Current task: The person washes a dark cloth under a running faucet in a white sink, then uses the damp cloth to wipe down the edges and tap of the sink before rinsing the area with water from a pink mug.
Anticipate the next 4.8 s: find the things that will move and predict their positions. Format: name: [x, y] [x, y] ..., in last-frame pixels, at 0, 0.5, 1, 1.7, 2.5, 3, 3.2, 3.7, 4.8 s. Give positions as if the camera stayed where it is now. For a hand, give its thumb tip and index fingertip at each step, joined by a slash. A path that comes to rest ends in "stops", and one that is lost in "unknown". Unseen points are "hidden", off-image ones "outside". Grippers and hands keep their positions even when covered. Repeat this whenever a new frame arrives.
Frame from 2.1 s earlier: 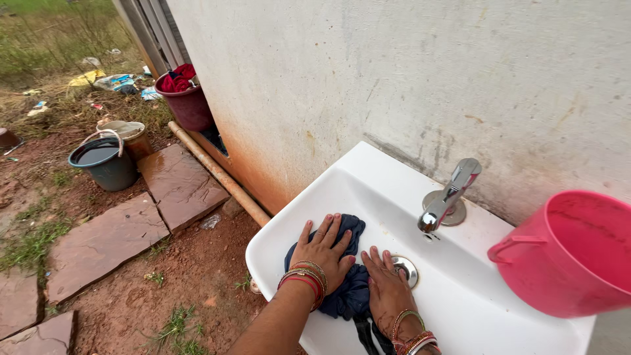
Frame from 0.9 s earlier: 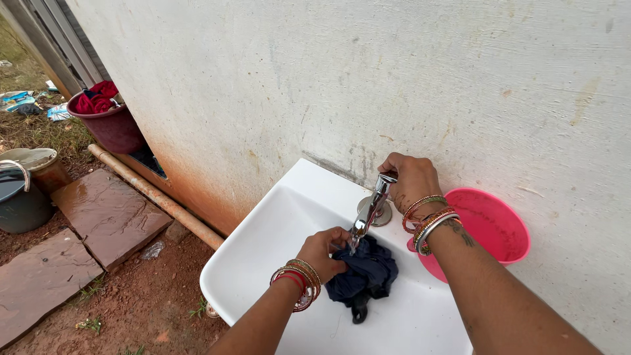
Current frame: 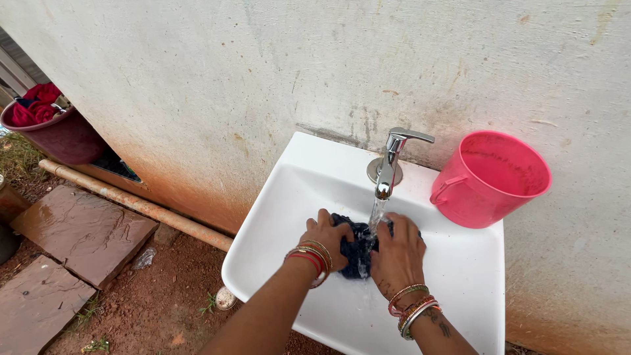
dark navy cloth: [358, 247] [365, 257] [370, 256] [368, 275] [364, 263] [368, 259] [369, 257] [373, 253] [372, 253]
left hand: [341, 265]/[348, 238] [339, 247]/[342, 237] [370, 244]/[363, 232] [370, 226]/[364, 235] [375, 283]/[365, 235] [371, 262]/[362, 230] [372, 264]/[361, 230] [365, 241]/[380, 219] [367, 214]/[375, 213]
right hand: [378, 247]/[367, 230] [407, 245]/[406, 235] [380, 254]/[387, 250] [374, 226]/[382, 238] [368, 245]/[369, 237] [377, 234]/[383, 237] [377, 232]/[383, 235] [383, 251]/[379, 206] [370, 227]/[379, 209]

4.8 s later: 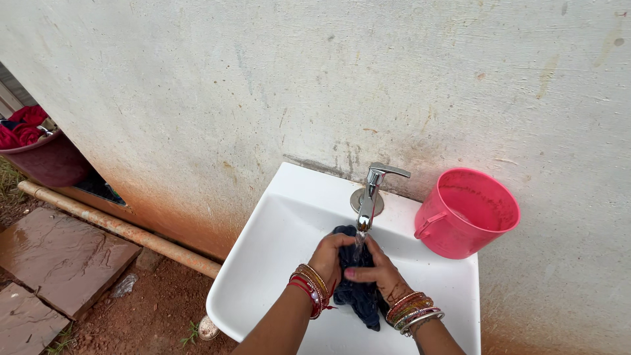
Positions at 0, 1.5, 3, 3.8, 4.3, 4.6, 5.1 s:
dark navy cloth: [356, 276] [361, 251] [360, 279] [322, 275] [326, 274] [321, 272] [317, 274]
left hand: [350, 240]/[358, 239] [355, 224]/[358, 231] [353, 244]/[343, 246] [302, 245]/[305, 243] [312, 243]/[306, 242] [253, 207]/[230, 192] [299, 237]/[290, 233]
right hand: [354, 252]/[362, 233] [371, 230]/[361, 233] [380, 192]/[384, 196] [335, 282]/[338, 258] [339, 306]/[340, 262] [339, 302]/[340, 263] [324, 250]/[333, 250]

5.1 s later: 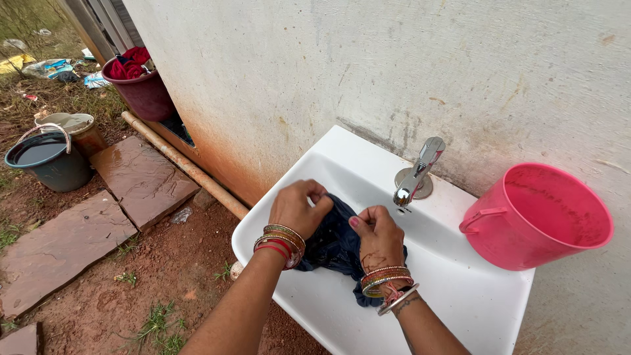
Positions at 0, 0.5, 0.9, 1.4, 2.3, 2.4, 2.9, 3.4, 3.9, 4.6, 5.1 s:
dark navy cloth: [337, 245] [316, 231] [321, 224] [323, 225] [317, 229] [316, 230] [316, 229] [314, 225] [342, 227] [334, 233] [359, 249]
left hand: [328, 201]/[320, 195] [278, 155]/[274, 156] [312, 172]/[292, 160] [294, 192]/[273, 185] [297, 183]/[279, 173] [280, 205]/[260, 195] [303, 175]/[285, 168] [280, 205]/[285, 166] [335, 205]/[327, 168] [311, 194]/[321, 182] [358, 226]/[368, 217]
right hand: [351, 222]/[361, 225] [343, 217]/[344, 203] [345, 252]/[365, 221] [350, 253]/[369, 224] [346, 254]/[365, 226] [348, 253]/[366, 224] [348, 248]/[369, 222] [347, 249]/[368, 223] [354, 259]/[371, 254] [349, 247]/[364, 221] [350, 256]/[380, 234]

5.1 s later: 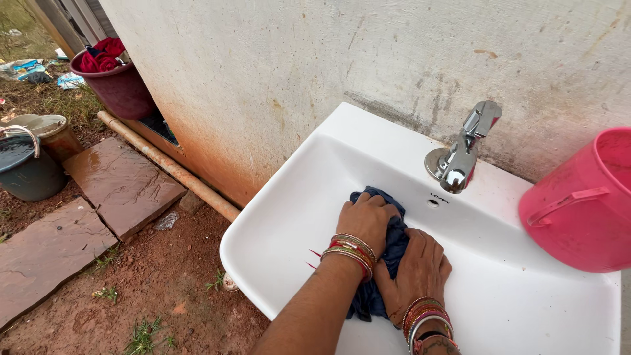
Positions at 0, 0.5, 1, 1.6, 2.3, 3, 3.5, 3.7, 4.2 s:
dark navy cloth: [385, 251] [364, 241] [374, 244] [345, 238] [352, 237] [398, 257] [381, 260] [394, 256] [385, 260]
left hand: [382, 224]/[393, 212] [342, 187]/[342, 180] [373, 213]/[363, 208] [309, 229]/[310, 198] [317, 223]/[324, 190] [388, 228]/[379, 209] [397, 227]/[388, 216] [400, 218]/[388, 216] [394, 210]/[392, 206]
right hand: [376, 262]/[410, 232] [380, 251]/[405, 223] [378, 253]/[403, 226] [373, 229]/[383, 196] [385, 231]/[393, 207] [414, 292]/[434, 245] [413, 290]/[434, 242] stops

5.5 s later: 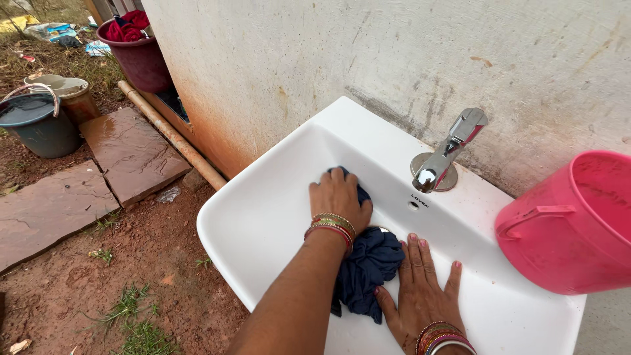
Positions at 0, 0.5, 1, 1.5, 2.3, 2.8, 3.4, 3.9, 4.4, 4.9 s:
dark navy cloth: [365, 254] [343, 285] [292, 203] [312, 268] [308, 274] [300, 251] [298, 225] [339, 288] [302, 277] [308, 268]
left hand: [362, 200]/[348, 190] [282, 209]/[286, 176] [240, 181]/[247, 163] [241, 174]/[251, 163] [237, 174]/[246, 162] [238, 175]/[246, 161] [238, 174]/[243, 161] [241, 178]/[249, 162] stops
right hand: [380, 289]/[407, 246] [355, 328]/[343, 273] [275, 225]/[288, 205] [282, 269]/[305, 256] [277, 271]/[302, 271] [274, 260]/[294, 254] [242, 224]/[245, 201] [304, 316]/[316, 297] [263, 299]/[284, 264] [231, 283]/[261, 249]

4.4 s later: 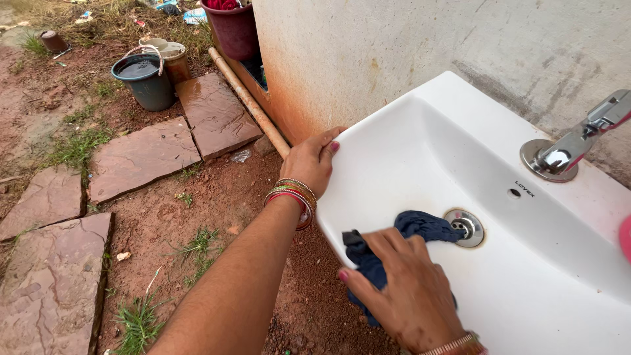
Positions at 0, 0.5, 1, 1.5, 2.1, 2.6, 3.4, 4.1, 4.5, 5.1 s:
dark navy cloth: [389, 258] [396, 250] [443, 303] [393, 237] [394, 240] [424, 266] [400, 208] [439, 227] [401, 167] [466, 232]
left hand: [336, 141]/[342, 129] [334, 142]/[341, 129] [334, 143]/[339, 130] [339, 140]/[345, 128] [337, 142]/[341, 131] [341, 144]/[341, 132] [399, 182]/[416, 154] [451, 260]/[468, 224] [395, 179]/[409, 155] [484, 247]/[485, 223]
right hand: [348, 271]/[367, 241] [314, 249]/[348, 221] [374, 322]/[401, 313] [320, 223]/[336, 208] [333, 201]/[352, 203] [367, 249]/[384, 242] [473, 262]/[520, 270] [453, 308]/[506, 299] [461, 308]/[518, 299] [460, 302]/[528, 298]

